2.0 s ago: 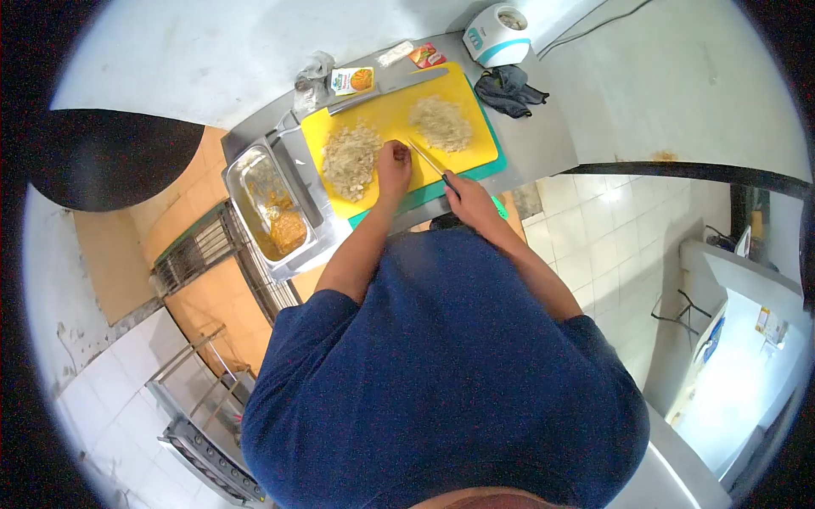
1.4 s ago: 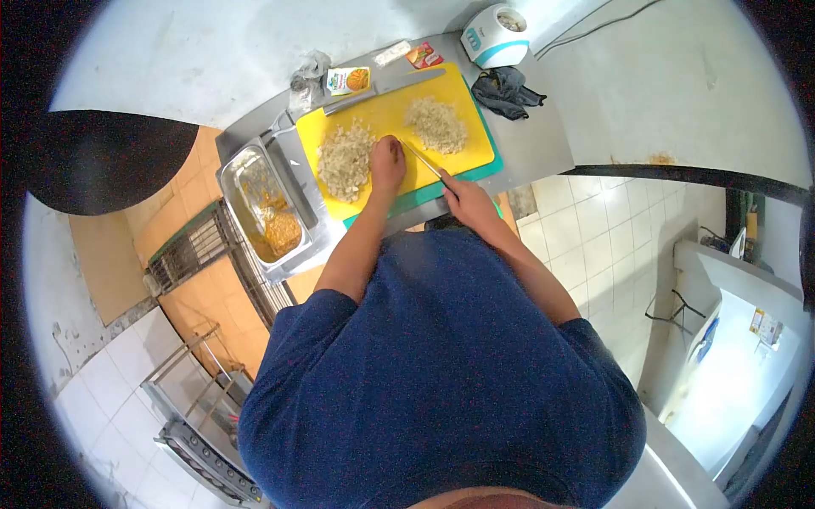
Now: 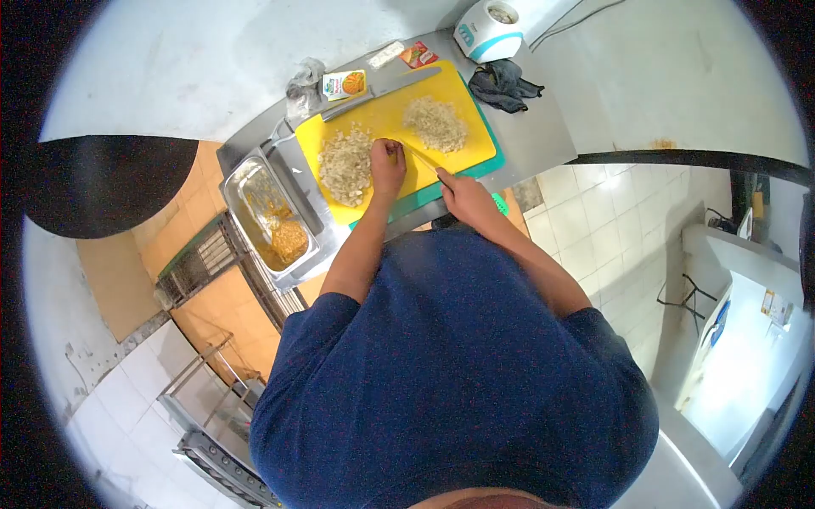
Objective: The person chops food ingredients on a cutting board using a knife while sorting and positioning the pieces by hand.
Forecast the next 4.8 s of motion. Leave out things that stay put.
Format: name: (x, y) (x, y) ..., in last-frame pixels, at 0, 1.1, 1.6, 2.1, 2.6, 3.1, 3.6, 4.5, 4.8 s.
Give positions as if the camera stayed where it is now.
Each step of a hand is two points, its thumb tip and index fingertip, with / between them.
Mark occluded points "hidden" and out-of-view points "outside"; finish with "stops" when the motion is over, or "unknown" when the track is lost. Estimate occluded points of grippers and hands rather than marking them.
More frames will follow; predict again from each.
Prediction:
kitchen knife with black handle: (428, 163) (428, 162) (427, 161) (415, 146) (420, 156) (417, 147) (421, 154) (419, 151) (422, 158)
right hand: (444, 189)/(442, 171) (442, 186)/(439, 169) (442, 187)/(439, 169) (435, 167)/(432, 152) (441, 179)/(438, 162) (439, 169)/(436, 153) (440, 178)/(437, 160) (440, 175)/(438, 161) (441, 182)/(440, 166)

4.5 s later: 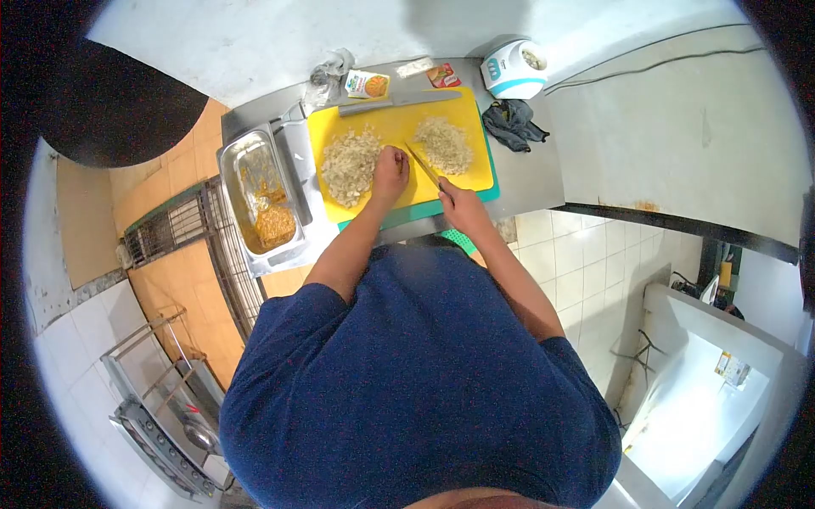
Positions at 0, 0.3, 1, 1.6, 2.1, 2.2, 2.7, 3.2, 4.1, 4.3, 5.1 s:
left hand: (405, 159)/(399, 157) (405, 158)/(398, 157) (403, 160)/(398, 158) (402, 158)/(397, 157) (404, 158)/(397, 157) (405, 160)/(397, 158) (405, 158)/(398, 157) (404, 159)/(397, 158) (404, 159)/(399, 157) (405, 159)/(400, 156) (332, 137)/(361, 124)

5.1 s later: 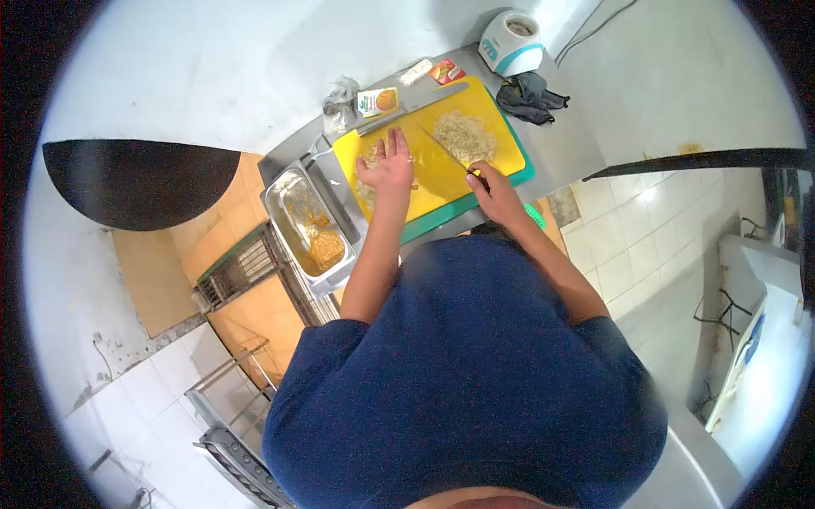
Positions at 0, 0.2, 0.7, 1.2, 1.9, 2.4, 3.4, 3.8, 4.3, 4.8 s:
kitchen knife with black handle: (456, 159) (442, 165) (461, 159) (461, 171) (465, 183) (463, 178) (451, 188) (453, 189) (444, 185) (448, 183)
left hand: (354, 158)/(379, 139) (361, 157)/(391, 139) (370, 161)/(405, 141) (355, 157)/(376, 147) (410, 193)/(412, 189) (402, 173)/(409, 170) (398, 164)/(396, 149) (395, 158)/(398, 149) (386, 168)/(386, 158) (391, 170)/(390, 168)
right hand: (468, 181)/(471, 171) (461, 192)/(465, 176) (476, 187)/(481, 172) (474, 192)/(478, 187) (476, 202)/(479, 195) (475, 197)/(479, 190) (466, 206)/(470, 200) (465, 205)/(469, 199) (457, 204)/(462, 195) (460, 198)/(463, 195)

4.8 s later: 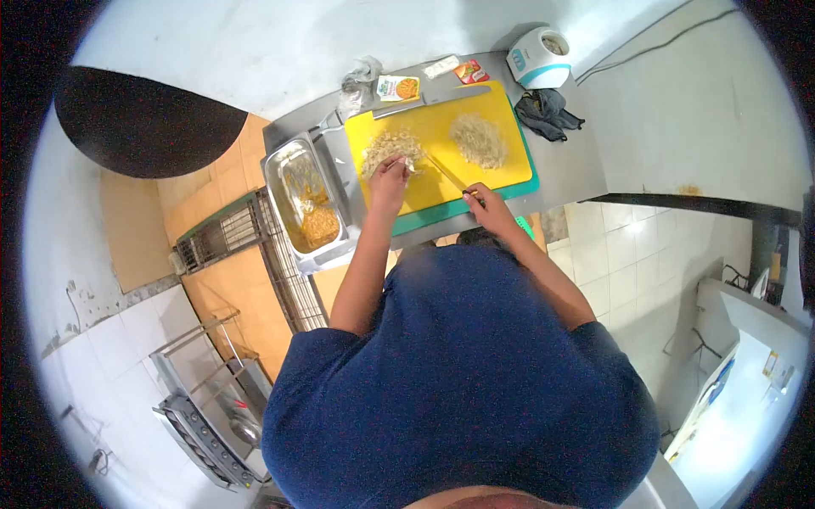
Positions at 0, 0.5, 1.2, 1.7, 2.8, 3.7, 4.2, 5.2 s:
kitchen knife with black handle: (456, 181) (464, 178) (465, 178) (477, 173) (471, 164) (465, 178) (465, 171) (454, 158)
small pale food piece: (409, 164) hidden hidden hidden hidden (440, 161) stops
left hand: (401, 158)/(400, 156) (413, 165)/(411, 160) (419, 169)/(416, 170) (447, 158)/(444, 154) (439, 184)/(442, 160) (434, 194)/(437, 161) (440, 198)/(437, 161) (432, 201)/(438, 161)
right hand: (466, 198)/(468, 195) (471, 198)/(476, 195) (473, 196)/(477, 193) (487, 197)/(491, 189) (484, 191)/(477, 170) (478, 201)/(470, 181) (475, 201)/(471, 180) (463, 181)/(458, 161)

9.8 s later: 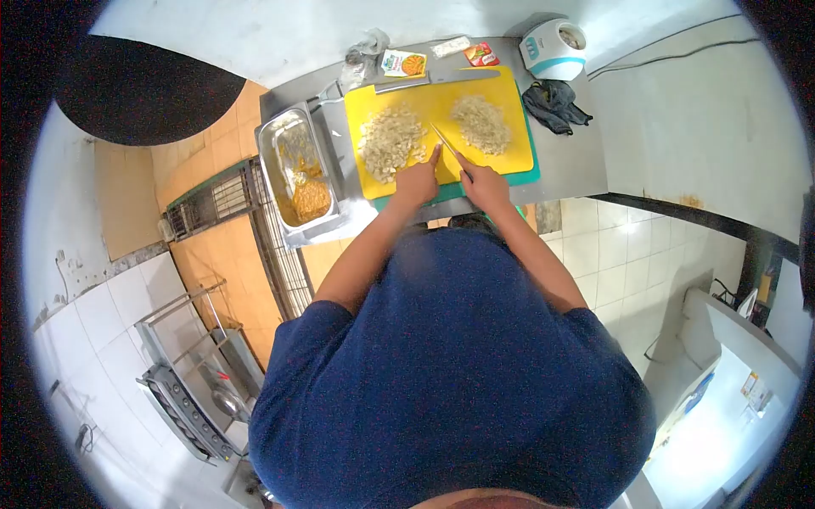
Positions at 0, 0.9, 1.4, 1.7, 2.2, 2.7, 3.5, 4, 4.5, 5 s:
right hand: (462, 174)/(457, 155) (459, 175)/(453, 156) (458, 172)/(454, 152) (460, 175)/(453, 155) (459, 175)/(451, 155) (466, 176)/(460, 154) (471, 189)/(470, 168) (472, 181)/(468, 158) stops

